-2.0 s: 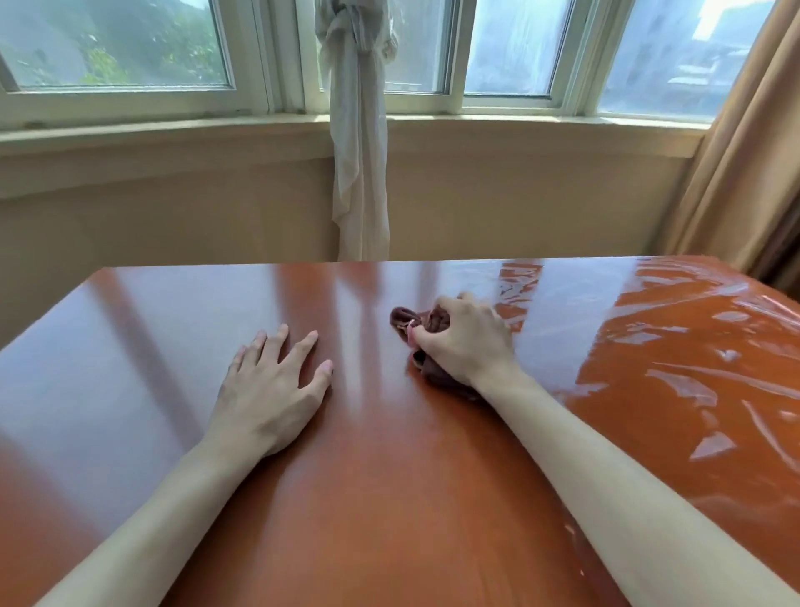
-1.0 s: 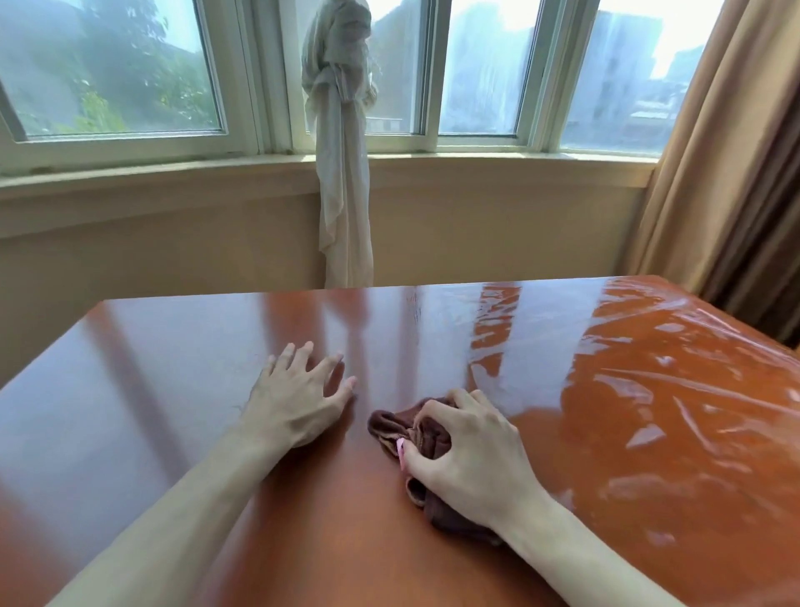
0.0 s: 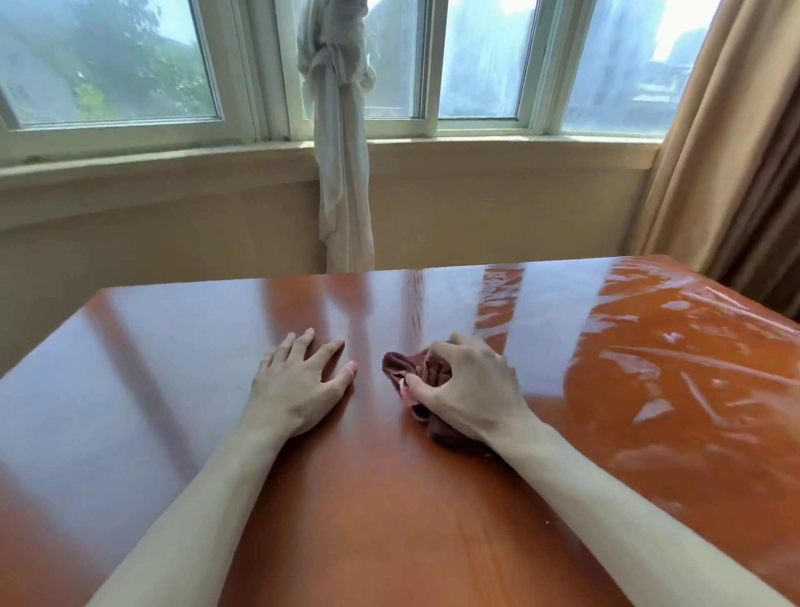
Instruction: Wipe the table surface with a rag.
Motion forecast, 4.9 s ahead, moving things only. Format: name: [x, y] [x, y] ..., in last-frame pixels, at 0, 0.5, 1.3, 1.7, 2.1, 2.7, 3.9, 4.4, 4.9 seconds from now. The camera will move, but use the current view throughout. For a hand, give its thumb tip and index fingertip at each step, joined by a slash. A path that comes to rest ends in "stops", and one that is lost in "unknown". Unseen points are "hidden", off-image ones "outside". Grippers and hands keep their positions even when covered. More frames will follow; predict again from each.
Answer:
brown rag with pink tag: [434, 392] [417, 313] [446, 438] [418, 301] [423, 318] [505, 499] [520, 500] outside [477, 413]
left hand: [354, 364]/[340, 337] [350, 363]/[341, 333] [352, 365]/[341, 337] [350, 362]/[342, 331] [351, 363]/[342, 334] outside/[437, 515] outside/[392, 511] outside/[397, 515] [411, 397]/[386, 373]
right hand: [405, 379]/[430, 376] [401, 300]/[419, 306] [415, 427]/[436, 408] [401, 284]/[417, 290] [407, 303]/[420, 309] [479, 474]/[499, 465] [489, 474]/[525, 458] outside/[534, 569] [452, 390]/[474, 391]

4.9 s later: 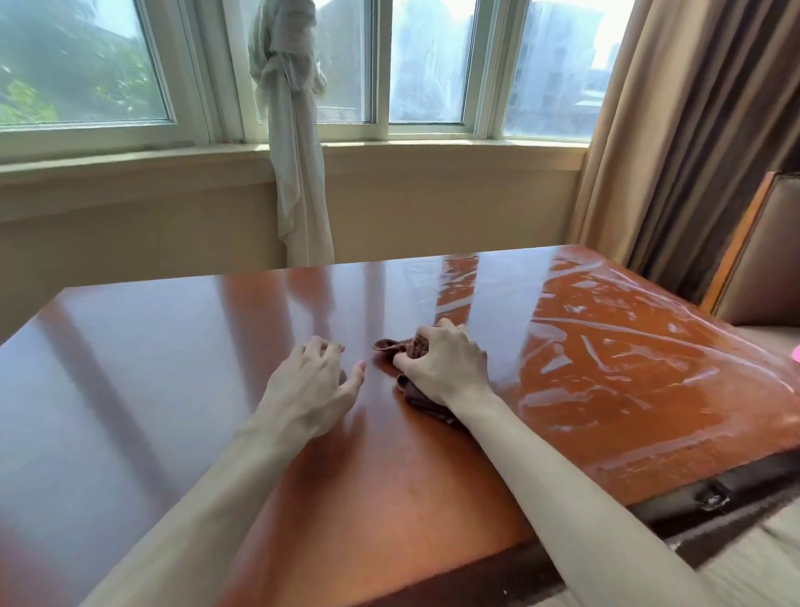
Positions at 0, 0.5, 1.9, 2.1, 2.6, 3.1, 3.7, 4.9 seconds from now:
brown rag with pink tag: [419, 374] [394, 267] [392, 295] [424, 345] [407, 286] [401, 288] [411, 323] [420, 306]
left hand: [362, 362]/[342, 347] [351, 311]/[334, 291] stops
right hand: [397, 356]/[416, 357] [379, 253]/[387, 256] [380, 284]/[393, 285] [407, 337]/[423, 335] [393, 275]/[408, 276] [391, 276]/[403, 278] [395, 311]/[409, 311] [405, 295]/[419, 295]

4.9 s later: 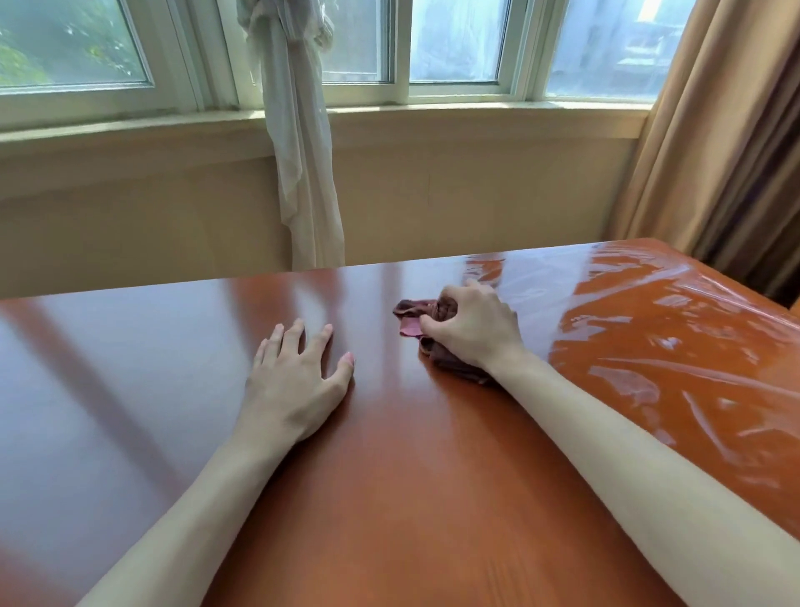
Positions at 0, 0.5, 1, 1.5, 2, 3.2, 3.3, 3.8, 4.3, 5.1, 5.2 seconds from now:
brown rag with pink tag: [442, 335] [429, 291] [452, 402] [432, 282] outside outside outside [506, 467] [455, 269] [479, 371] [468, 320]
left hand: [347, 353]/[327, 321] [349, 351]/[330, 319] [346, 356]/[328, 322] [350, 352]/[336, 318] [443, 542]/[424, 477] outside outside [406, 452]/[396, 403] [383, 336]/[364, 303] [381, 343]/[365, 312] [380, 342]/[366, 311]
right hand: [421, 320]/[441, 319] [417, 276]/[429, 276] [427, 387]/[448, 381] [416, 267]/[431, 268] outside outside [591, 598]/[624, 579] [474, 442]/[513, 438] [442, 252]/[456, 254] [458, 354]/[477, 350] [451, 302]/[471, 305]

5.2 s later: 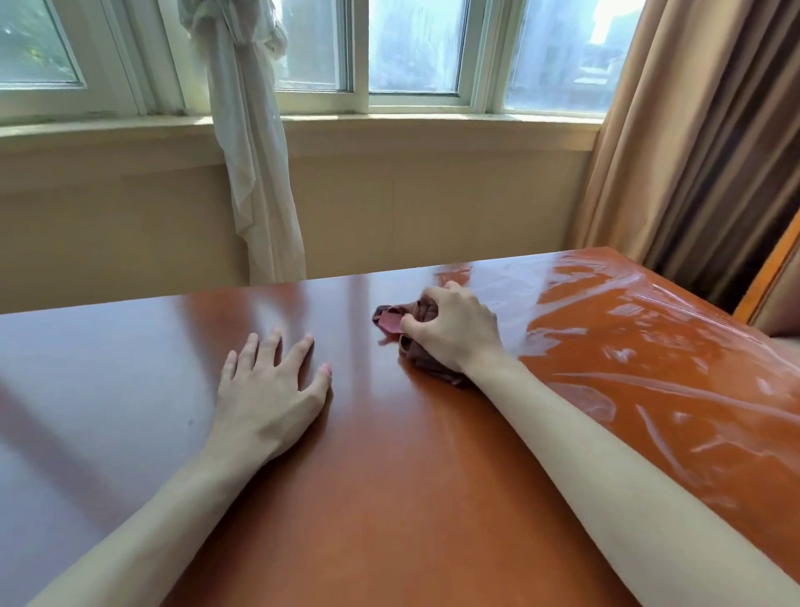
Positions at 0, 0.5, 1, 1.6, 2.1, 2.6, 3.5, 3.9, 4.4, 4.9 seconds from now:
brown rag with pink tag: [421, 337] [413, 298] [450, 447] [420, 297] [458, 461] [418, 271] [424, 312] [421, 301] [486, 559] [417, 277]
right hand: [403, 319]/[424, 320] [400, 284]/[416, 286] [425, 434]/[446, 420] [406, 284]/[421, 287] [431, 447]/[453, 431] [401, 255]/[415, 258] [410, 292]/[428, 296] [407, 284]/[422, 286] [456, 548]/[479, 525] [406, 261]/[421, 263]

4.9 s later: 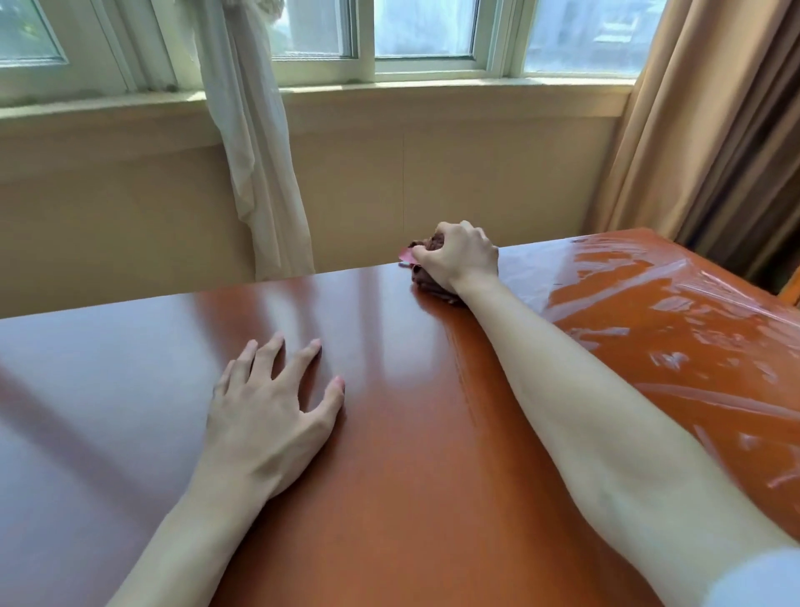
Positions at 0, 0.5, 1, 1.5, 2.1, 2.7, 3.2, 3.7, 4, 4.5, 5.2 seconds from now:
brown rag with pink tag: [431, 269] outside [393, 273] [345, 277] [399, 274] [428, 265] outside [243, 323] [65, 427] [87, 357] outside
left hand: [337, 381]/[317, 336] [334, 387]/[313, 347] [334, 377]/[317, 335] [337, 380]/[317, 335] [336, 383]/[317, 337] [335, 384]/[318, 339] [195, 415]/[209, 396] [38, 486]/[39, 429] [33, 505]/[25, 439] [21, 496]/[28, 427] outside/[354, 523]
right hand: [418, 251]/[435, 253] outside/[401, 567] [369, 255]/[390, 253] [322, 266]/[341, 262] [378, 266]/[396, 263] [397, 251]/[428, 251] outside [201, 312]/[252, 303] [29, 427]/[79, 402] [26, 352]/[98, 337] outside

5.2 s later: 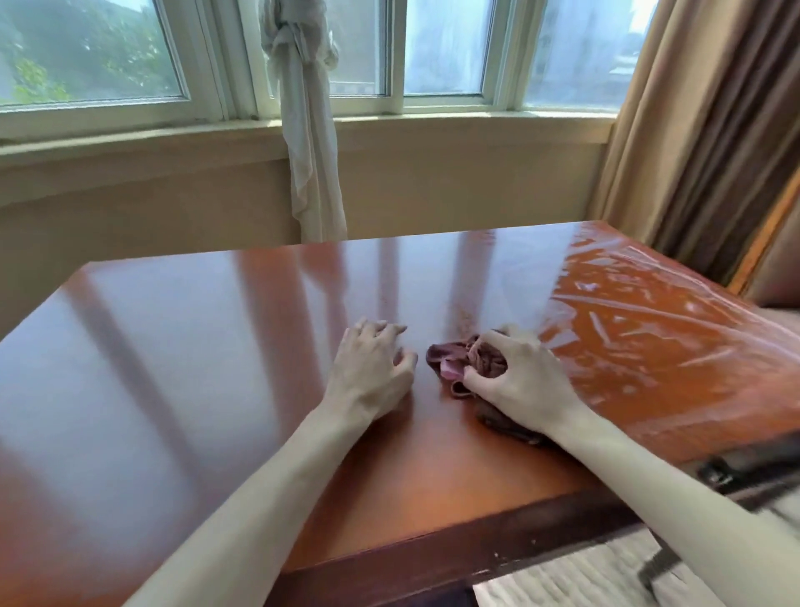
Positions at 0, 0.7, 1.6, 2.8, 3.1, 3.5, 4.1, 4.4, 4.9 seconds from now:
brown rag with pink tag: [481, 379] [461, 260] [463, 281] [434, 255] [416, 280] [474, 441] [514, 446] [520, 480] [529, 450]
left hand: [406, 350]/[401, 329] [413, 345]/[406, 316] [413, 349]/[405, 321] [330, 322]/[327, 299] [332, 322]/[327, 299] [315, 369]/[312, 344] [314, 580]/[279, 471] [398, 468]/[379, 419] [396, 469]/[377, 417]
right hand: [466, 372]/[478, 364] [441, 247]/[462, 252] [449, 266]/[465, 270] [419, 242]/[435, 247] [401, 268]/[420, 272] [448, 444]/[471, 427] [479, 422]/[517, 427] [493, 469]/[527, 467] [512, 432]/[532, 425]

